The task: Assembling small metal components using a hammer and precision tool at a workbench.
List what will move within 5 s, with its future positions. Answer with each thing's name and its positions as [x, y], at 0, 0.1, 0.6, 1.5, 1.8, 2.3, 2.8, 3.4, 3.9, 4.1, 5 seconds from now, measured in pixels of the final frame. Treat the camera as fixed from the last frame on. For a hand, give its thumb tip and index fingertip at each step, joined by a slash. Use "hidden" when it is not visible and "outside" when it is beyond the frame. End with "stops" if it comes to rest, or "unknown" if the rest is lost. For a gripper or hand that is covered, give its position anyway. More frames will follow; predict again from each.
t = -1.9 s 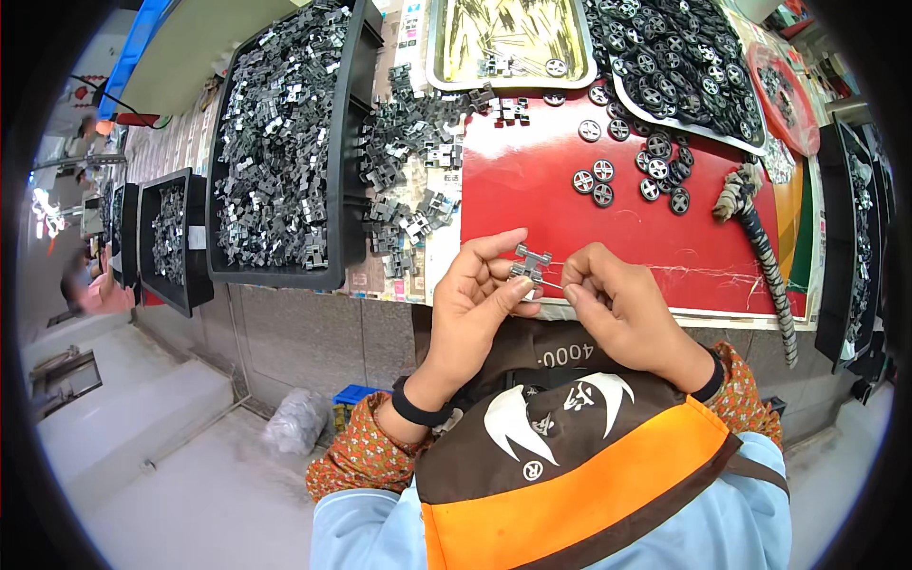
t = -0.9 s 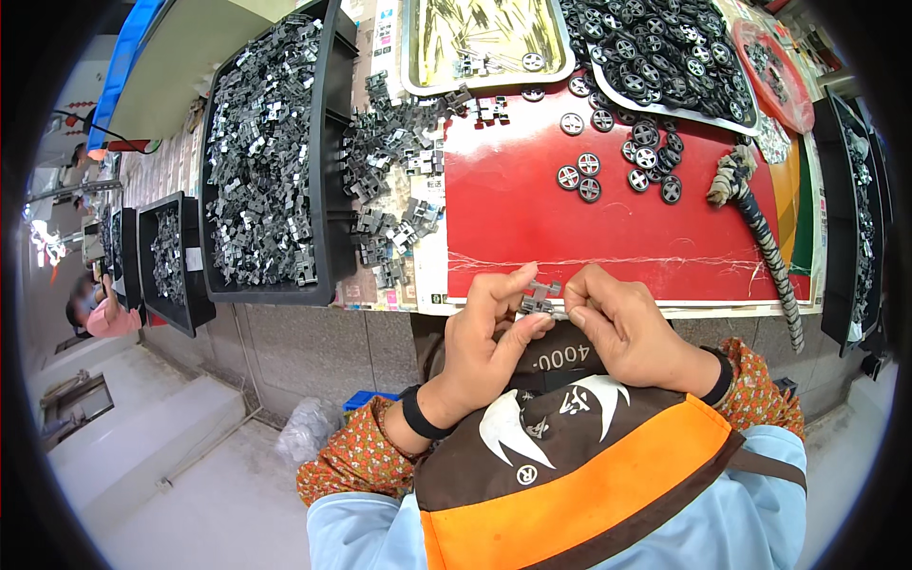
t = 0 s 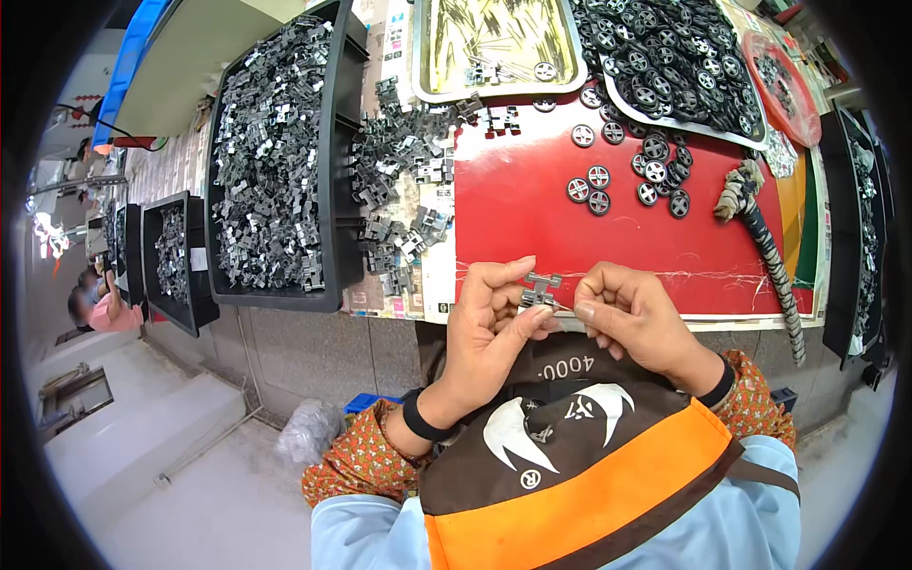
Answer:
gray toy car chassis piece: [539, 291] [539, 293] [546, 290] [530, 258] [524, 241] [540, 217] [543, 217] [557, 224] [562, 222] stops
thin metal axle pin: [563, 306] [563, 309] [554, 303] [526, 267] [523, 249] hidden hidden hidden hidden hidden hidden
black and silver toy wheel: [598, 202] [598, 202] [598, 202] [600, 204] [577, 237] [553, 234] [553, 234] [555, 236] [559, 233] hidden hidden
black and silver toy wheel: [577, 190] [577, 190] [577, 190] [577, 190] [577, 190] [577, 190] [577, 190] [577, 190] [554, 200] [535, 243] [529, 247]
left hand: [539, 310]/[524, 260] [538, 315]/[524, 265] [547, 308]/[536, 260] [523, 273]/[519, 252] [524, 252]/[515, 242] [540, 233]/[527, 223] [541, 235]/[530, 226] [551, 238]/[542, 231] [557, 235]/[546, 225] [560, 234]/[551, 225] [564, 234]/[554, 224]
right hand: [578, 307]/[582, 309] [577, 309]/[583, 314] [569, 299]/[571, 303] [603, 224]/[606, 205] [586, 242]/[582, 219] [584, 251]/[589, 221] [588, 260]/[596, 236] [602, 168]/[603, 157] [583, 193]/[584, 178] [585, 226]/[578, 212] [594, 240]/[579, 211]

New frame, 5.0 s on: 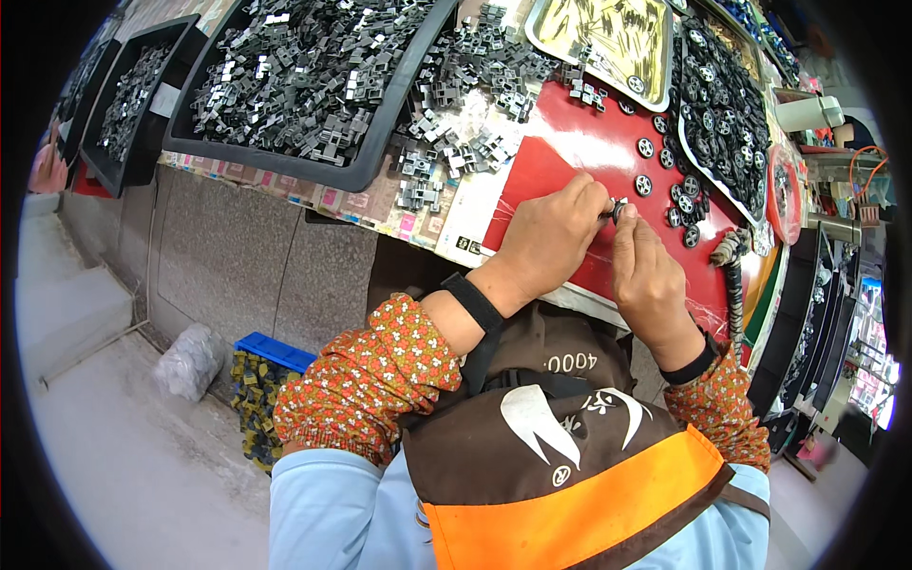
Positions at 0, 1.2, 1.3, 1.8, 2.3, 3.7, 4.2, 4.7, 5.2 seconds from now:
cloth-wrapped hammer: [734, 285] [716, 275] [714, 274] [735, 259] [723, 256] [747, 292] stops
gray toy car chassis piece: [610, 209] [602, 209] [604, 209] [601, 209] [600, 210] [633, 225] [627, 223] [751, 239] hidden
black and silver toy wheel: hidden hidden hidden hidden hidden [620, 214] [613, 217] [747, 224] hidden
black and silver toy wheel: [621, 209] [618, 213] [620, 212] [619, 212] [618, 213] [674, 246] [668, 243] [774, 255] hidden
left hand: [598, 219]/[597, 206] [587, 216]/[586, 205] [589, 216]/[588, 206] [587, 217]/[586, 206] [585, 218]/[587, 206] [629, 237]/[617, 222] [619, 238]/[609, 224] [578, 223]/[574, 200] [459, 155]/[458, 141]
right hand: [627, 235]/[630, 204] [711, 284]/[731, 246] [702, 280]/[725, 237] [715, 263]/[745, 223] [703, 257]/[735, 215] [645, 262]/[630, 235] [629, 260]/[635, 235] [751, 263]/[757, 247] [817, 313]/[822, 314]

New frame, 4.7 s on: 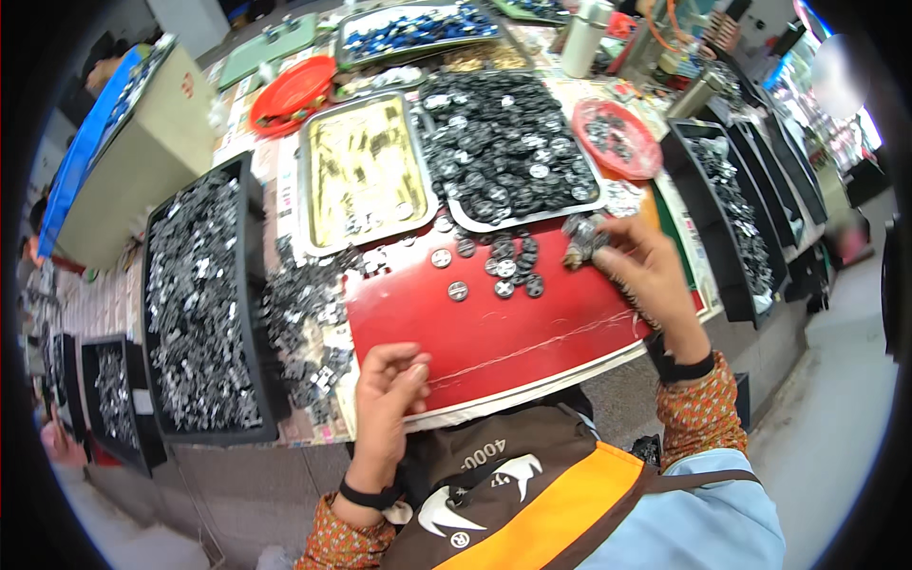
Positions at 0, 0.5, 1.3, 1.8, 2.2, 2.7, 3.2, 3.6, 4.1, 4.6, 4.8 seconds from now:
gray toy car chassis piece: hidden hidden [344, 355] [333, 359] [352, 359] [387, 363] [406, 373] [419, 369] [420, 371] [432, 367] [424, 365]
thin metal axle pin: hidden hidden hidden hidden hidden [403, 361] [426, 379] [433, 377] [442, 376] [443, 377] [430, 374]
left hand: [419, 367]/[411, 348] [325, 370]/[322, 358] [352, 358]/[331, 348] [307, 355]/[321, 337] [343, 366]/[340, 333] [381, 372]/[375, 337] [410, 387]/[394, 347] [421, 385]/[405, 346] [422, 386]/[409, 355] [430, 382]/[421, 359] [422, 380]/[419, 365]
right hand: [602, 255]/[601, 234] [741, 184]/[748, 177] [408, 198]/[411, 198] [399, 192]/[404, 187] [383, 289]/[389, 284] [420, 358]/[417, 348] [435, 370]/[439, 376] [439, 370]/[444, 370] [451, 371]/[457, 374] [450, 374]/[453, 376] [444, 368]/[448, 370]

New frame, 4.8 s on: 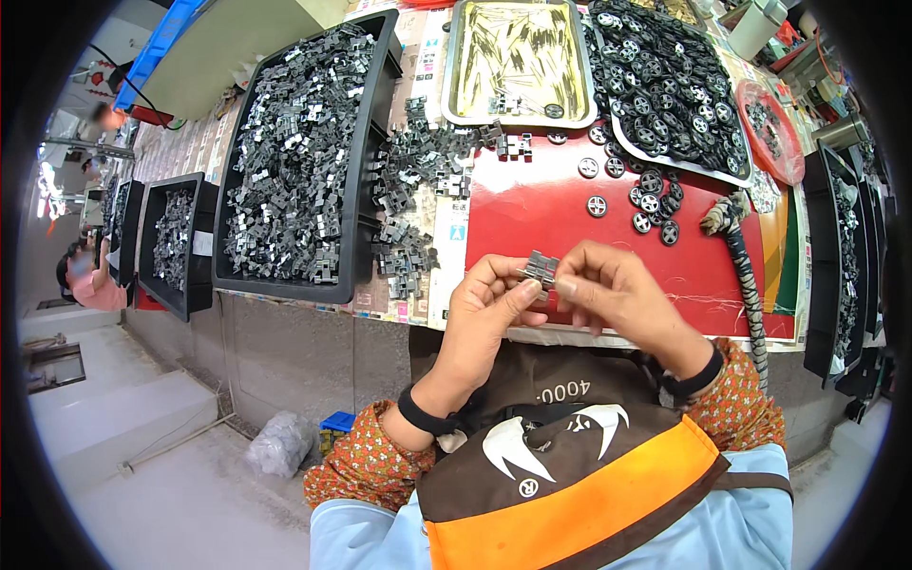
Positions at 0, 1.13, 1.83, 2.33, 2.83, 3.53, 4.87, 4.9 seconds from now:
black and silver toy wheel: [596, 207] [596, 207] [596, 207] [558, 247] [559, 248] [565, 247] [576, 244] [576, 244]
black and silver toy wheel: [641, 222] [641, 222] [641, 222] [641, 222] [642, 220] [587, 229] [567, 234] [566, 235]
gray toy car chassis piece: [540, 269] [546, 238] [545, 235] [553, 239] [557, 241] [564, 239] stops
thin metal axle pin: [543, 281] hidden hidden hidden hidden [570, 228] hidden hidden
left hand: [531, 285]/[532, 268] [547, 249]/[539, 241] [541, 247]/[533, 239] [548, 250]/[544, 238] [551, 251]/[547, 241] [562, 248]/[555, 238] stops
right hand: [561, 279]/[563, 283] [597, 261]/[599, 239] [622, 275]/[629, 261] [629, 270]/[635, 256] [660, 232]/[660, 223] [601, 228]/[598, 220] [588, 237]/[579, 230] [588, 237]/[579, 230]

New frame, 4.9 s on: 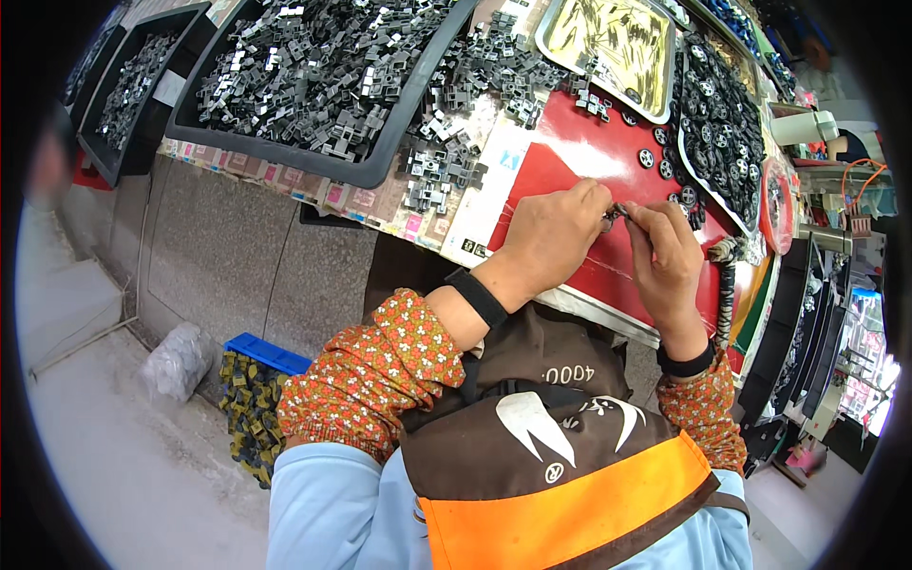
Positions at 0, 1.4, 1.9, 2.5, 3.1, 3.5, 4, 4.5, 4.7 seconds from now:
right hand: [633, 220]/[633, 211] [637, 235]/[631, 206] [636, 230]/[631, 211] [632, 226]/[636, 216] [637, 223]/[636, 212] [637, 236]/[633, 209] [700, 252]/[709, 230] [736, 290]/[743, 286] [720, 293]/[731, 264]

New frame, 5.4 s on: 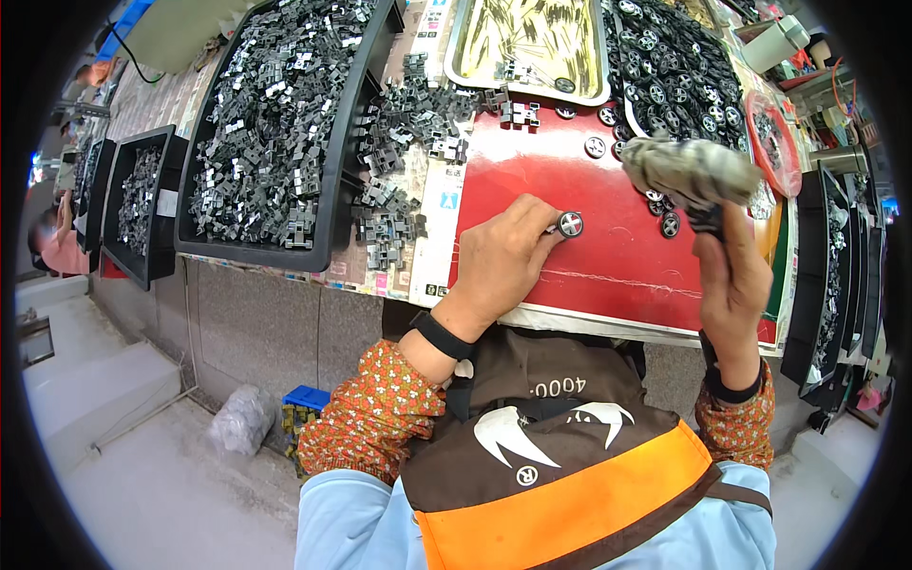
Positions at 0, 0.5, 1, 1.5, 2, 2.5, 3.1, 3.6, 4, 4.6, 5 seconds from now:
cloth-wrapped hammer: [708, 228] [675, 222] [701, 245] [739, 255] [747, 270] stops
black and silver toy wheel: hidden hidden [564, 230] [588, 232] [608, 249] [619, 257] hidden hidden hidden hidden hidden
black and silver toy wheel: [570, 224] [569, 226] [559, 214] [549, 199] [579, 231] [581, 241] hidden hidden hidden hidden hidden
gray toy car chassis piece: [554, 227] [554, 229] [550, 222] [571, 212] [598, 236] [601, 245] hidden hidden hidden hidden hidden
gray toy car chassis piece: hidden hidden hidden hidden hidden hidden hidden hidden [414, 223] [432, 231] [409, 208]
left hand: [554, 235]/[552, 222] [554, 236]/[552, 224] [552, 227]/[546, 214] [569, 221]/[566, 224] [593, 248]/[586, 237] [591, 259]/[588, 243] [492, 231]/[491, 212] [409, 221]/[407, 197] [408, 236]/[397, 209] [430, 244]/[424, 225] [416, 219]/[407, 200]
right hand: [697, 238]/[706, 187] [669, 236]/[676, 180] [694, 252]/[707, 206] [733, 258]/[742, 229] [602, 270]/[593, 239] [606, 277]/[619, 241] [841, 289]/[843, 295] [774, 218]/[771, 206] [610, 197]/[609, 185] [572, 78]/[574, 78] [555, 77]/[557, 74]

